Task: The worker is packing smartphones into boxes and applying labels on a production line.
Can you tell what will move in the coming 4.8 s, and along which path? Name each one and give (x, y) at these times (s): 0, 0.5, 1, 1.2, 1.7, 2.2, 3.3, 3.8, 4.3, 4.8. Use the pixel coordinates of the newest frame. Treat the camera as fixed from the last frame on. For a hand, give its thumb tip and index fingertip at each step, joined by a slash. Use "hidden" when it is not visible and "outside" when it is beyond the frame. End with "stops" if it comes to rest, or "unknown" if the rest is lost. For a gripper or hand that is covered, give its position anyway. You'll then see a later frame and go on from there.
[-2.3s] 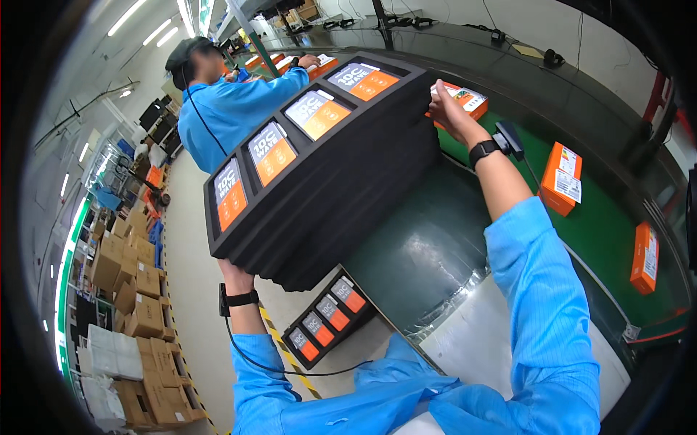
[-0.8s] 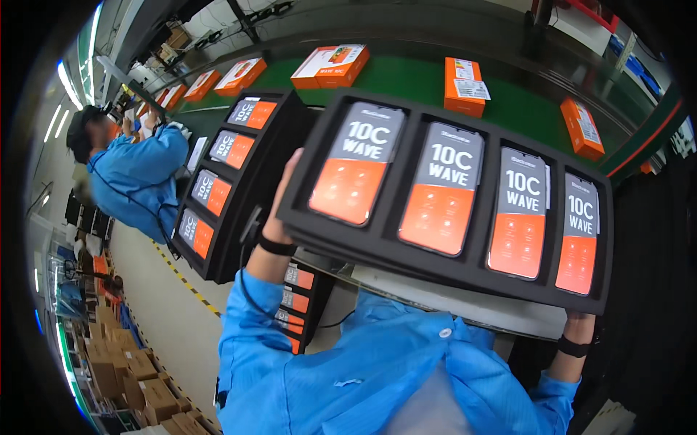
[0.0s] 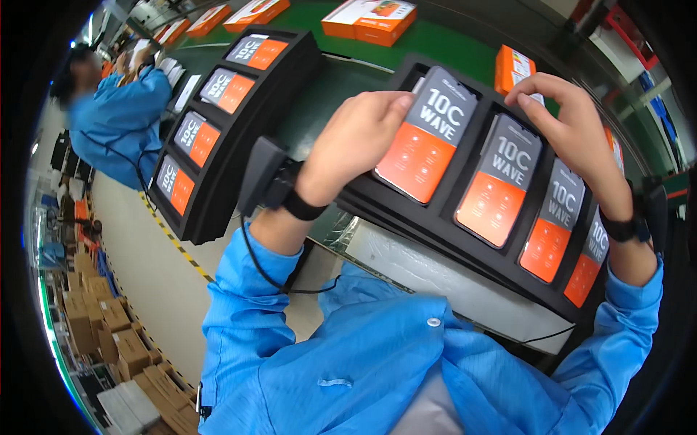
smartphone in 10C WAVE wrap: (427, 134) (431, 137) (335, 4) (367, 0) (388, 23) (408, 18) hidden hidden hidden hidden
white barcode label: (418, 86) (418, 86) (438, 113) (448, 95) (616, 127) (622, 119) (608, 92) (588, 93) (521, 62) (491, 62)
orange and white box lid: (386, 22) (386, 22) (386, 22) (386, 22) (386, 22) (386, 22) (457, 16) (453, 27) (498, 69) (498, 69)
orange box base: (344, 18) (344, 18) (344, 18) (344, 18) (344, 18) (344, 18) (344, 18) (452, 39) (469, 44) (469, 44)
left hand: (405, 103)/(404, 99) (418, 116)/(416, 105) outside outside (377, 7)/(375, 11) (407, 2)/outside (432, 29)/(435, 10) (445, 50)/(446, 28) (419, 31)/(422, 25) (458, 115)/(467, 109)
right hand: (527, 103)/(521, 103) (472, 79)/(464, 72) (459, 123)/(426, 88) (469, 106)/(457, 83) (627, 141)/(632, 140) (629, 131)/(634, 115) (616, 106)/(612, 97) (603, 106)/(595, 101) (533, 60)/(528, 63) (522, 54)/(520, 48)

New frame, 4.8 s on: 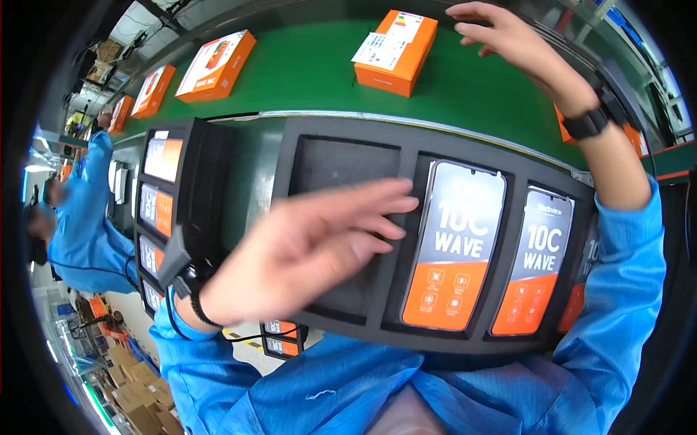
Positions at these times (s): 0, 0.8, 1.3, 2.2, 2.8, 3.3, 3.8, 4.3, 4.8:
smartphone in 10C WAVE wrap: (454, 246) (458, 270) (188, 86) (214, 55) (213, 61) hidden hidden hidden hidden
white barcode label: hidden (436, 198) (449, 211) (389, 253) (367, 247) (341, 247) (320, 238) (288, 185) (280, 47)
orange and white box lid: (225, 65) (225, 65) (225, 65) (225, 65) (256, 45) (220, 52) (233, 60) (261, 55) (261, 55)
orange box base: (196, 71) (196, 71) (196, 71) (196, 71) (196, 71) (196, 71) (223, 79) (229, 64) (229, 64)
left hand: (367, 235)/(391, 184) (442, 248)/(447, 239) (141, 97)/(166, 76) (209, 45)/(217, 46) (276, 63)/(261, 35) (223, 64)/(219, 45) (238, 70)/(228, 52) (220, 90)/(211, 75) (251, 104)/(242, 82)
right hand: (461, 28)/(456, 19) (524, 69)/(494, 68) (459, 212)/(454, 170) (419, 262)/(389, 225) (377, 258)/(358, 220) (350, 252)/(325, 218) (324, 230)/(308, 210) (289, 172)/(273, 140) (271, 42)/(273, 37)

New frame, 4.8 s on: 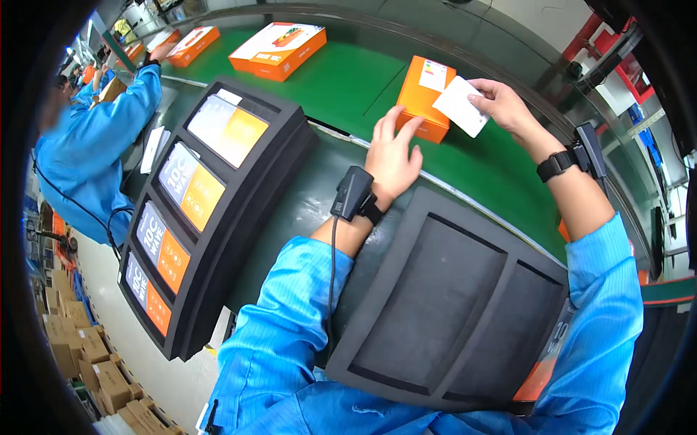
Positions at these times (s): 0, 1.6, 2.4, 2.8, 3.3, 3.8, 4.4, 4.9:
smartphone in 10C WAVE wrap: (544, 364) (544, 364) (544, 364) (553, 362) (547, 355) (587, 303) (480, 142) (396, 26)
white barcode label: (462, 105) (608, 231) stops
white barcode label: hidden (589, 340) (589, 340) (589, 340) (589, 340) (589, 340) (564, 331) (578, 338)
left hand: (414, 148)/(422, 119) (579, 274)/(577, 251) (592, 301)/(605, 277) (580, 315)/(593, 297) (566, 315)/(572, 295) (573, 312)/(570, 302) (447, 136)/(462, 132) (371, 13)/(375, 16)
right hand: (470, 100)/(463, 91) (537, 400)/(579, 374) (556, 382)/(587, 355) (569, 381)/(586, 351) (556, 373)/(541, 371) (585, 347)/(574, 328) (547, 332)/(562, 313) (575, 347)/(590, 328)

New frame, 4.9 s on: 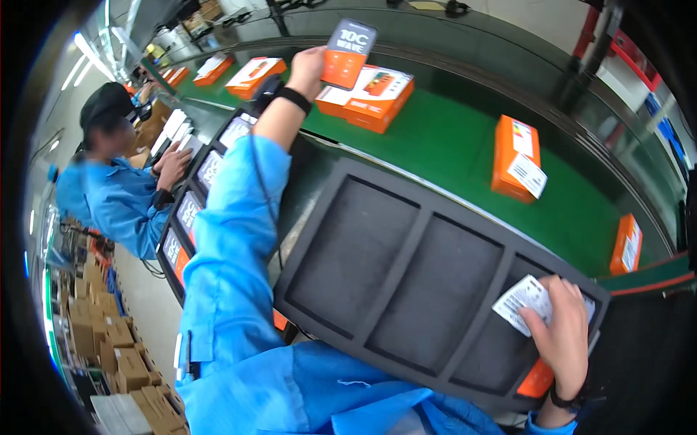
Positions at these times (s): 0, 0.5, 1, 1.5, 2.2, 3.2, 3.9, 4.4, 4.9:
smartphone in 10C WAVE wrap: (347, 53) (351, 84) (359, 90) hidden hidden hidden hidden hidden hidden
smartphone in 10C WAVE wrap: (544, 368) (544, 368) (544, 368) (544, 368) (544, 368) (544, 368) (544, 368) (544, 368) (535, 333)
white barcode label: (522, 303) (501, 306) (496, 301) (497, 302) (494, 301) (417, 102) (449, 140) stops
orange and white box lid: (380, 98) (380, 98) (414, 101) (371, 80) (386, 97) (419, 111) stops
orange box base: (338, 98) (338, 98) (338, 98) (338, 98) (384, 115) (393, 107) hidden hidden hidden
left hand: (327, 48)/(333, 48) (339, 74)/(340, 76) (421, 133)/(417, 98) (370, 92)/(366, 65) (392, 109)/(389, 81) (380, 142)/(376, 115) (359, 128)/(366, 117) (474, 313)/(493, 285) (537, 318)/(571, 297)
right hand: (525, 317)/(540, 294) (514, 314)/(518, 289) (497, 312)/(509, 288) (500, 311)/(510, 288) (502, 304)/(508, 286) (420, 96)/(420, 90) (526, 328)/(549, 290) (570, 386)/(577, 368) (524, 369)/(542, 360)

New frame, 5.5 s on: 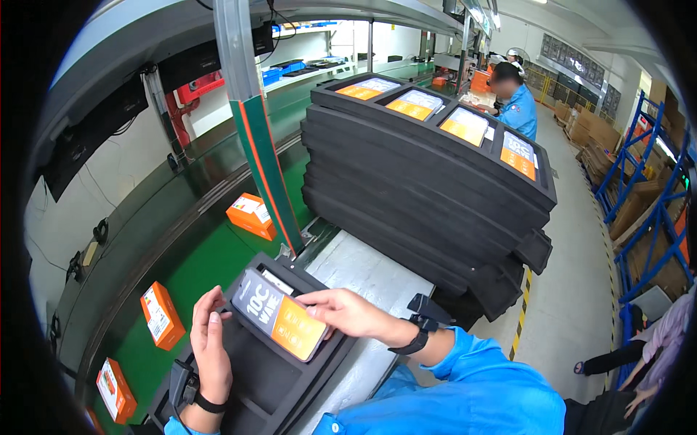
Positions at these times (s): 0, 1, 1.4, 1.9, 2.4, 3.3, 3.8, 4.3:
smartphone in 10C WAVE wrap: (279, 315) (88, 356) (110, 375) (113, 372) (115, 380) hidden hidden hidden
white barcode label: (277, 282) (276, 309) (281, 325) (168, 313) (177, 417) (182, 418) (173, 415) (167, 400)
orange and white box lid: (117, 388) (117, 388) (117, 388) (117, 388) (119, 364) (114, 369) (124, 362) (128, 352)
orange box base: (114, 391) (114, 391) (114, 391) (114, 391) (114, 391) (114, 391) (134, 378) (138, 367)
left hand: (215, 314)/(220, 293) (79, 363)/(83, 361) (101, 374)/(103, 378) (104, 351)/(107, 361) (149, 363)/(127, 349) (127, 376)/(110, 357) (144, 372)/(123, 353) (140, 368)/(125, 353)
right hand: (305, 311)/(291, 301) (299, 309)/(266, 288) (297, 322)/(274, 303) (178, 320)/(171, 300) (182, 403)/(170, 404) (190, 410)/(177, 410) (176, 407)/(169, 405) (167, 399)/(162, 401)

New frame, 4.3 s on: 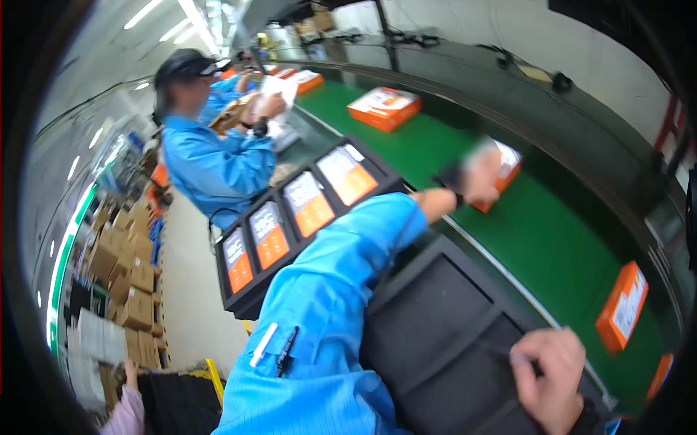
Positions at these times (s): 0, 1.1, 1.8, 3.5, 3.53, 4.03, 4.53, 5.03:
black foam tray: (468, 353) (468, 353) (468, 353) outside outside hidden hidden outside
white barcode label: (525, 359) (514, 215) (494, 189) hidden hidden hidden hidden hidden
orange and white box lid: (498, 172) (497, 190) (497, 190) hidden hidden hidden hidden hidden
orange box base: (490, 196) (483, 180) hidden hidden hidden hidden hidden hidden
left hand: (478, 189)/(486, 160) (496, 230)/(498, 201) (464, 196)/(471, 178) (361, 256)/(401, 214) (361, 263)/(400, 220) unknown
right hand: (520, 348)/(521, 344) (522, 204)/(518, 190) (604, 384)/(634, 345) unknown

